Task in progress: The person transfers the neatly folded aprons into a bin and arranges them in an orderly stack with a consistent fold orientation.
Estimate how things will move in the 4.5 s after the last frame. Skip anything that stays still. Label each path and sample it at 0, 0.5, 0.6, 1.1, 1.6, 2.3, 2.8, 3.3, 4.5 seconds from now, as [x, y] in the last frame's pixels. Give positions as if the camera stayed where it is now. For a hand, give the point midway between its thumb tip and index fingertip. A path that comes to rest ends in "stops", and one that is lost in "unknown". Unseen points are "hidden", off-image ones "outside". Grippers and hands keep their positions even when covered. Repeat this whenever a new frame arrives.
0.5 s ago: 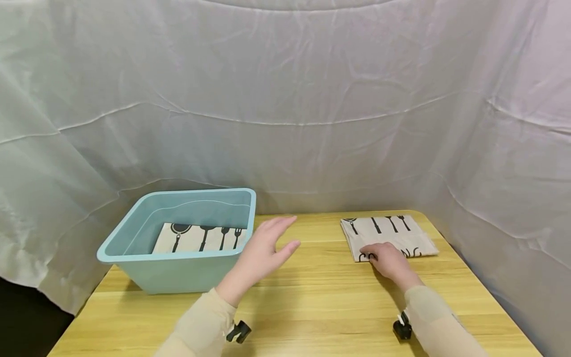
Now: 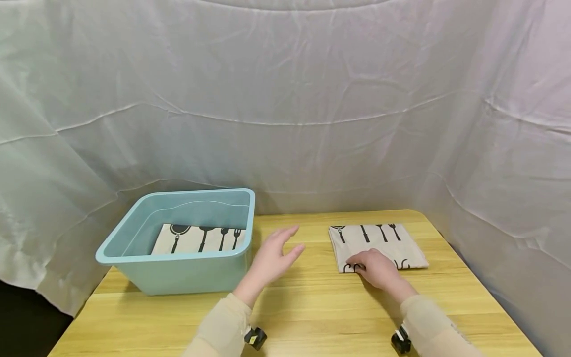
folded cream apron with utensil print: [376, 247] [359, 258] [358, 261] [354, 264] [354, 264] [354, 264] [355, 264] [355, 264] [348, 262]
left hand: [302, 236] [297, 244] [296, 245] [298, 250] [306, 248] [310, 245] [308, 244] [309, 246] [305, 248]
right hand: [354, 265] [335, 279] [333, 282] [331, 278] [363, 253] [391, 247] [393, 248] [392, 248] [387, 248]

